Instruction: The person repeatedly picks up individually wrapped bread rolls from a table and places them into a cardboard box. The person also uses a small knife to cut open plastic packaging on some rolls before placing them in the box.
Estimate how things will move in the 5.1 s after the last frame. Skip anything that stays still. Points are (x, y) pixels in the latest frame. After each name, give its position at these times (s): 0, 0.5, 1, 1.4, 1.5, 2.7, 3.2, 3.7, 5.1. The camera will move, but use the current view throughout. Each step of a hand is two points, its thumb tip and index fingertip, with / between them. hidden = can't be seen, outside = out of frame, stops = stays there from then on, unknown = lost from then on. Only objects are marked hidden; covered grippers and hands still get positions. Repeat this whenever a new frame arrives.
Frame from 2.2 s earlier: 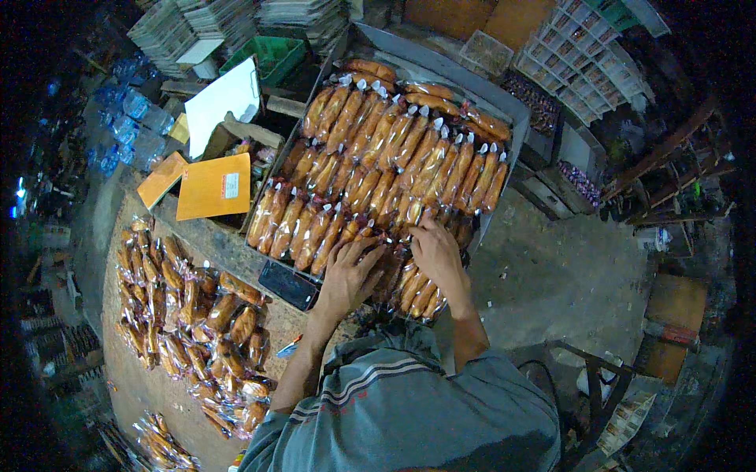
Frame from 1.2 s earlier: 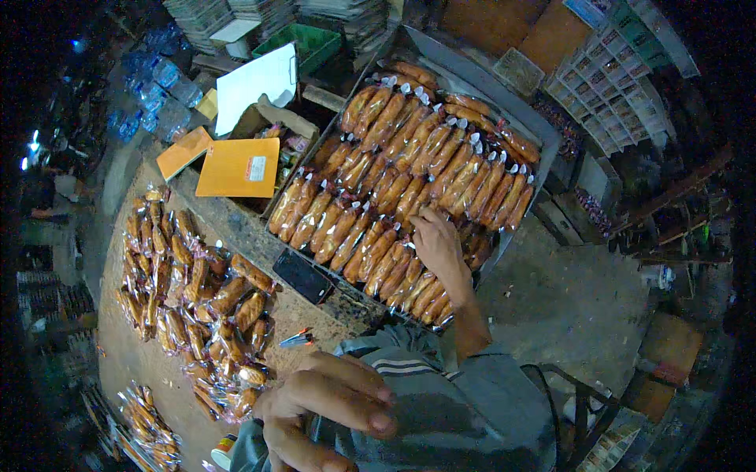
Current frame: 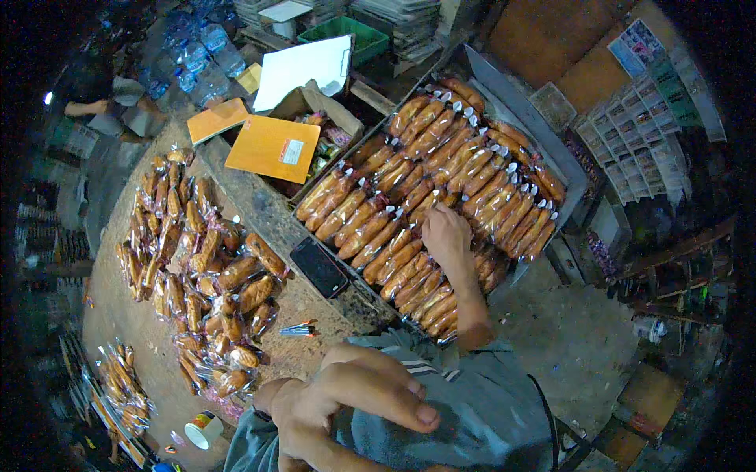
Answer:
left hand: outside outside/(377, 453) (248, 263)/(266, 253) (306, 312)/(303, 309) (309, 314)/(304, 311) (319, 312)/(305, 302) (321, 312)/(306, 302) (320, 309)/(305, 301) (303, 303)/(294, 298)
right hand: (429, 222)/(428, 214) (420, 212)/(416, 206) (414, 201)/(412, 185) (413, 203)/(402, 177) (413, 203)/(403, 180) (398, 185)/(382, 161) (404, 193)/(395, 175) (382, 172)/(378, 163) (477, 203)/(473, 199)

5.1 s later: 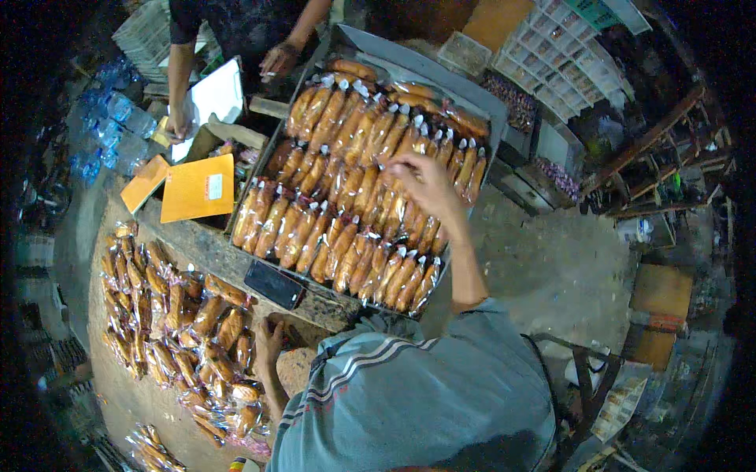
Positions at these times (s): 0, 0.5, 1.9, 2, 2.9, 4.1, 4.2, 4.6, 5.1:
left hand: (279, 323)/(270, 321) (279, 324)/(269, 319) (300, 325)/(288, 315) (298, 332)/(286, 321) (215, 423)/(207, 427) (225, 319)/(204, 299) (212, 298)/(192, 278) (344, 162)/(344, 134) (438, 161)/(442, 139)
right hand: (395, 168)/(391, 166) (443, 208)/(438, 207) (300, 210)/(289, 180) (302, 207)/(293, 178) (284, 219)/(276, 189) (328, 255)/(330, 246) (377, 223)/(380, 213) (483, 165)/(488, 154) (445, 162)/(461, 145)

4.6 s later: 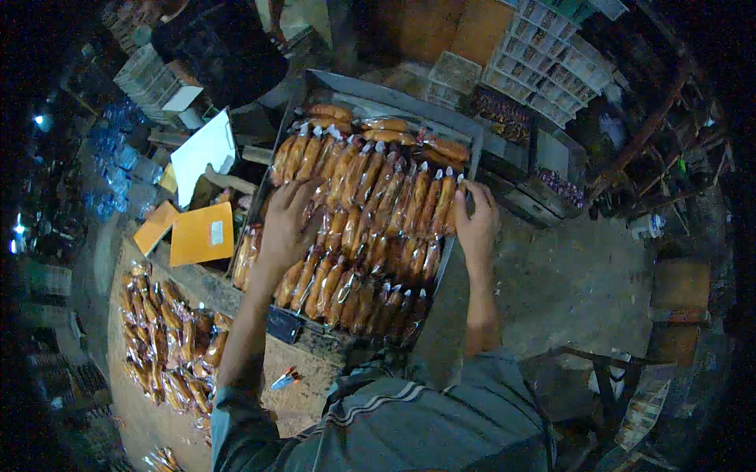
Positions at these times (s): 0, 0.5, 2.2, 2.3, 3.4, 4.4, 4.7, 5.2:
left hand: (321, 208)/(317, 182) (420, 192)/(423, 169) (341, 285)/(345, 258) (342, 286)/(348, 258) (321, 248)/(292, 220) (269, 270)/(244, 258) (282, 277)/(260, 263) (275, 276)/(252, 271)
right hand: (462, 192)/(467, 180) (426, 193)/(442, 173) (346, 199)/(362, 176) (346, 203)/(362, 180) (292, 142)/(299, 132) (265, 233)/(259, 226) (274, 253)/(258, 239) (275, 261)/(266, 243)

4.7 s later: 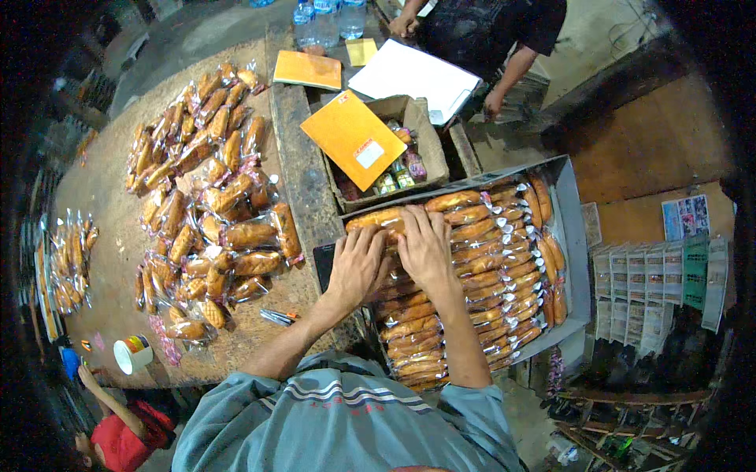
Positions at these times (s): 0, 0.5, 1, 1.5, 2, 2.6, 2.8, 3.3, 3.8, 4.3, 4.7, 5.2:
wrapped bread roll: hidden hidden hidden hidden hidden hidden hidden hidden (219, 275) (219, 275) (219, 275) (195, 263)
left hand: (386, 258)/(384, 229) (385, 253)/(370, 226) (379, 247)/(367, 211) (375, 232)/(364, 207) (379, 268)/(380, 232) (318, 303)/(313, 267) (329, 323)/(336, 288) (316, 350)/(319, 327) (272, 346)/(263, 326) (193, 349)/(173, 334) (193, 334)/(187, 316) (184, 307)/(172, 307)
right hand: (403, 236)/(406, 212) (399, 245)/(407, 222) (404, 242)/(412, 215) (386, 266)/(401, 236) (437, 250)/(458, 226) (411, 216)/(440, 187) (434, 219)/(457, 197) (500, 266)/(518, 255) (343, 289)/(343, 271) (259, 323)/(252, 310) (215, 339)/(195, 315) (204, 291)/(205, 253)

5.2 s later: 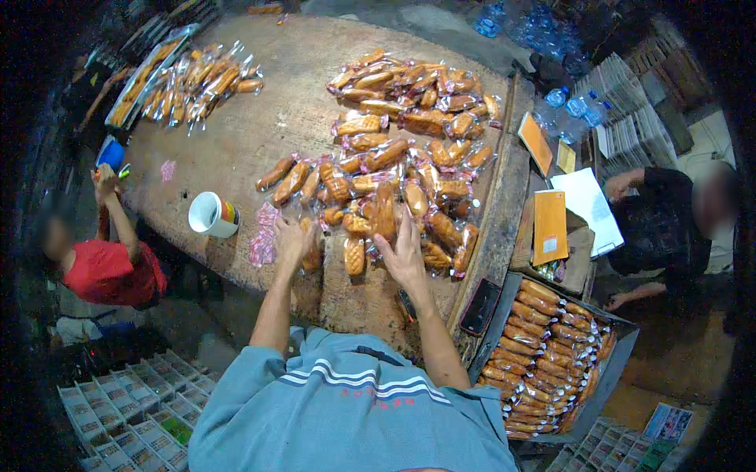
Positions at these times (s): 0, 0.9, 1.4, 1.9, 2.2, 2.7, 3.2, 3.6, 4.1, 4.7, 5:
wrapped bread roll: (310, 248) (265, 167) (261, 203) (344, 255) (347, 273) (364, 261) (359, 263) (344, 255) (259, 255) (270, 255) (278, 266)
blue and orange snips: (406, 307) (407, 297) (353, 267) (374, 234) (383, 259) (398, 254) (383, 254) (363, 225) (324, 245) (317, 261) (319, 254)
pink twist tie: hidden (313, 255) (313, 255) (313, 255) (313, 255) (313, 255) (313, 255) (313, 255) (313, 255) (315, 254) (327, 263)
left hand: (308, 225)/(291, 214) (243, 158)/(246, 159) (254, 176)/(256, 178) (333, 239)/(340, 235) (357, 248)/(363, 243) (368, 254)/(366, 252) (353, 253)/(356, 242) (338, 241)/(338, 223) (247, 242)/(247, 238) (254, 231)/(254, 222) (251, 237)/(252, 231)
right hand: (375, 238)/(403, 211) (409, 306)/(417, 292) (343, 271)/(348, 270) (352, 235)/(358, 228) (362, 257)/(367, 258) (370, 256)/(382, 234) (365, 253)/(364, 252) (345, 226)/(352, 222) (323, 251)/(328, 243) (320, 264)/(327, 244) (325, 254)/(324, 243)

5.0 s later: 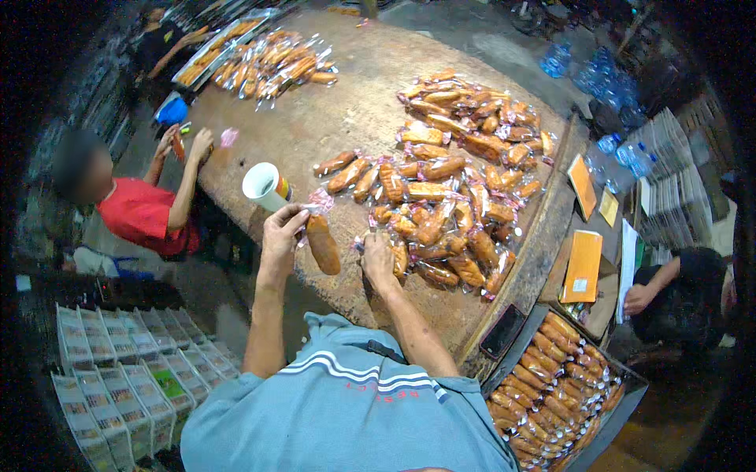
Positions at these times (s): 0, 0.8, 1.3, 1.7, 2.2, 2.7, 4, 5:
wrapped bread roll: (323, 244) (383, 314) (421, 340) (442, 349) (453, 341) (346, 277) (350, 246) (346, 248)
blue and orange snips: (360, 248) (454, 328) (486, 357) (529, 389) (537, 397) (434, 329) (446, 337) (446, 337)
wrapped crosshatched bread roll: (400, 260) (400, 260) (400, 260) (400, 260) (400, 260) (400, 260) (360, 257) (359, 255)
wrapped bread roll: (437, 274) (437, 274) (437, 274) (437, 274) (437, 274) (437, 274) (437, 274) (433, 256)
pink twist tie: (368, 257) (420, 302) (460, 336) (482, 353) hidden hidden hidden hidden
left hand: (303, 212)/(305, 208) (397, 286)/(401, 277) (439, 311)/(441, 309) (449, 314)/(450, 309) (457, 338)/(460, 330) (348, 235)/(356, 237) (361, 259)/(346, 231) (366, 259)/(341, 227)
right hand: (365, 251)/(367, 240) (411, 296)/(418, 289) (444, 315)/(452, 315) (491, 325)/(489, 325) (510, 334)/(481, 334) (411, 312)/(423, 304) (387, 263)/(392, 250) (427, 270)/(440, 249)

